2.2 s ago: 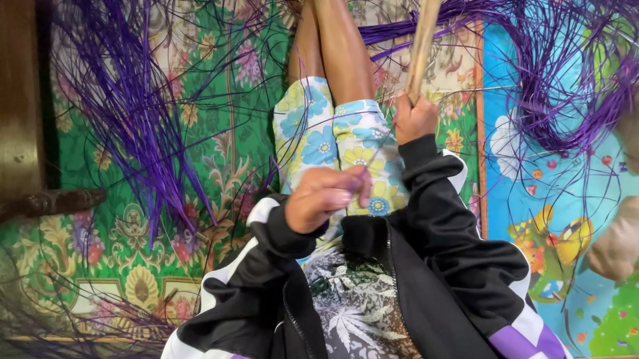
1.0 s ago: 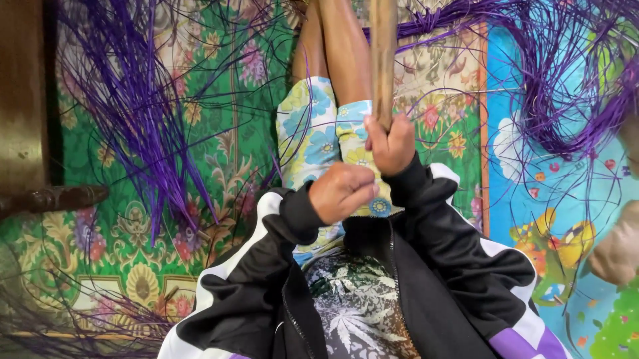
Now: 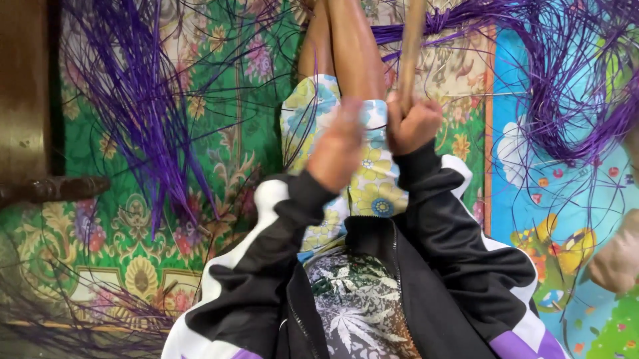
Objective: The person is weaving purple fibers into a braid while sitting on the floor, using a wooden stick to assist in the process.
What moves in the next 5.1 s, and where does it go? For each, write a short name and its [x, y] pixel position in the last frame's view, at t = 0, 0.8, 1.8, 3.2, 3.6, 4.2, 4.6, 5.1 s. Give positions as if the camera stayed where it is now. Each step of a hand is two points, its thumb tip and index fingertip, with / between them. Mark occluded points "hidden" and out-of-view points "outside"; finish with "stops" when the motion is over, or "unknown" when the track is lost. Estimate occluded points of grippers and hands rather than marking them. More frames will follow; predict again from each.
flat wooden stick: [411, 50] [492, 42] [555, 81] [357, 68] [474, 50] [430, 57] [387, 66] [515, 58]
thin purple fiber strand: [374, 125] [359, 148] [250, 130] [356, 159] [366, 151] [364, 165] [374, 151] [394, 145]
left hand: [357, 130]/[359, 104] [270, 194]/[280, 181] outside [360, 165]/[357, 165] [316, 178]/[295, 187] [319, 130]/[315, 119] [373, 157]/[375, 158] [348, 168]/[355, 163]
right hand: [386, 96]/[404, 103] [452, 87]/[452, 99] [509, 116]/[502, 129] [360, 127]/[369, 132] [438, 98]/[443, 106] [409, 110]/[415, 119] [377, 119]/[386, 128] [466, 92]/[477, 105]

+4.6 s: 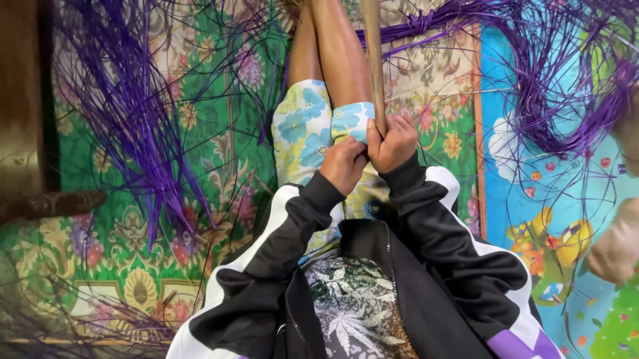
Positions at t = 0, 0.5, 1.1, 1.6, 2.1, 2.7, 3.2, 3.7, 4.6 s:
flat wooden stick: [374, 65] [502, 52] [435, 50] [431, 45] [482, 43] [401, 47] [464, 40] [554, 34] [487, 36]
thin purple fiber strand: [365, 150] [386, 143] [376, 148] [383, 163] [317, 137] [372, 128] [384, 145] [330, 127] [359, 138]
left hand: [366, 156]/[367, 157] [340, 167]/[346, 163] [362, 150]/[358, 149] [373, 187]/[373, 188] [146, 182]/[151, 178] [370, 139]/[372, 120] [352, 175]/[353, 172] [274, 157]/[276, 155] [276, 160]/[277, 148]
right hand: [367, 117]/[376, 127] [455, 87]/[466, 99] [401, 109]/[398, 107] [399, 90]/[394, 118] [448, 90]/[450, 99] [375, 103]/[385, 111] [433, 76]/[440, 90] [511, 65]/[515, 71] [446, 91]/[450, 100]

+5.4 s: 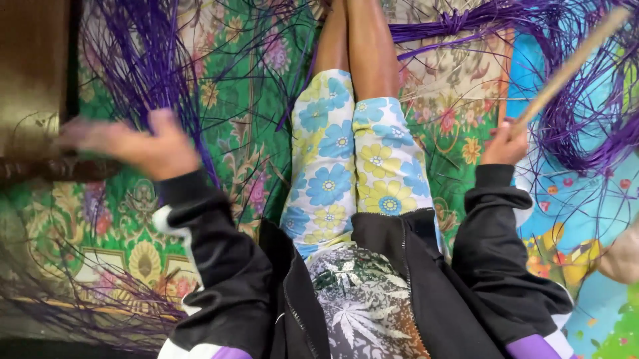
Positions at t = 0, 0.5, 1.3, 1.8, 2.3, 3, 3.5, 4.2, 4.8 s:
flat wooden stick: [564, 73] [459, 76] [422, 16] [523, 12] [619, 9] [360, 63] [369, 56] [478, 21] [538, 62]
small bunch of purple fibers: [298, 90] [308, 78] [376, 133] [431, 116] [386, 91] [353, 130] [358, 123] [398, 152] [324, 167]
left hand: [159, 116]/[92, 129] [295, 105]/[291, 103] [372, 156]/[366, 163] [244, 151]/[244, 149] [358, 115]/[361, 125] [348, 140]/[343, 143] [361, 131]/[353, 139] [378, 193]/[369, 218] [166, 253]/[125, 242]
right hand: [506, 123]/[506, 117] [423, 132]/[422, 127] [391, 109]/[394, 106] unknown

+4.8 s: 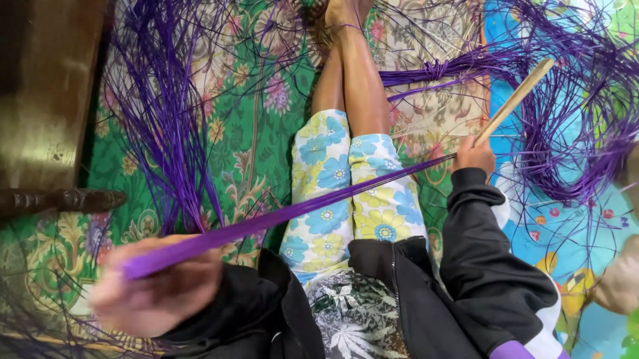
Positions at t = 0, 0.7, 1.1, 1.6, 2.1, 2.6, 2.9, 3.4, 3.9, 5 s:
flat wooden stick: [511, 105] [399, 92] [382, 101] [388, 97] [449, 76] [485, 91] [504, 104] [555, 124] [614, 174] hidden
small bunch of purple fibers: [319, 202] [346, 141] [365, 150] [367, 159] [386, 175] [354, 167] [309, 166] [295, 183] [309, 193] [416, 187]
left hand: [173, 285]/[137, 275] [340, 157]/[346, 149] [369, 166]/[363, 171] [371, 169]/[367, 173] [372, 195]/[372, 207] [260, 189]/[266, 206] [150, 182]/[154, 194] [4, 203]/[13, 208] unknown
right hand: [471, 137]/[477, 140] [385, 136]/[400, 146] [372, 143]/[381, 150] [373, 139]/[384, 149] [418, 120]/[423, 132] [450, 129]/[454, 138] [469, 136]/[473, 142] [521, 155]/[524, 162] [587, 176]/[586, 180] unknown

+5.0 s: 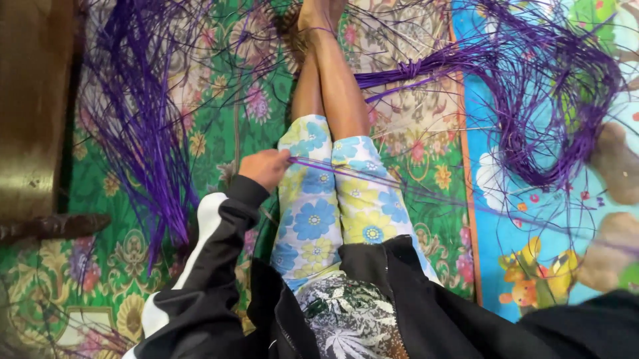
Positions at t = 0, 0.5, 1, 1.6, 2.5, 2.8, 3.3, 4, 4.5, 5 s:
flat wooden stick: hidden hidden hidden [393, 136] [379, 137] [387, 140] [389, 144] [456, 92] [467, 89] [478, 109]
small bunch of purple fibers: [399, 186] [403, 231] [398, 201] hidden hidden hidden hidden hidden hidden hidden
small bunch of purple fibers: [403, 88] [403, 88] [403, 88] [403, 88] [403, 88] [403, 88] [403, 88] [406, 110] [411, 100] [440, 115]
large loose bundle of purple fibers: [140, 128] [140, 128] [140, 128] [140, 128] [128, 157] [136, 151] [140, 136] [141, 120] stops
left hand: [289, 161]/[284, 159] [295, 180]/[292, 179] [301, 156]/[295, 150] [179, 217]/[181, 218] [214, 231]/[207, 235] [199, 238]/[190, 245] [215, 218]/[160, 220] [275, 195]/[252, 181] [350, 180]/[350, 167] [367, 168]/[367, 159]

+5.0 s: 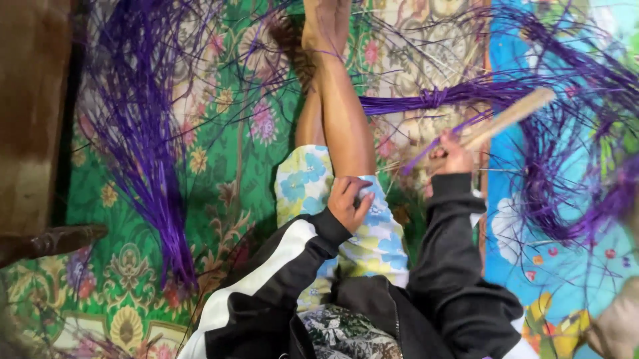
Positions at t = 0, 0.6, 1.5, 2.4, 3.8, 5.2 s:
flat wooden stick: [489, 130] [485, 136] [448, 127] [530, 163] [544, 131] [502, 198]
small bunch of purple fibers: [449, 135] [443, 136] [399, 178] [340, 165] [347, 156] [135, 197]
left hand: [372, 193]/[373, 183] [377, 173]/[372, 176] [395, 207]/[383, 214] [142, 172]/[147, 178] [235, 170]/[246, 180] [129, 193]/[136, 192]
right hand: [448, 130]/[447, 134] [403, 163]/[428, 160] [402, 155]/[404, 164] [498, 149]/[496, 158] [525, 141]/[506, 134] [512, 237]/[508, 237]

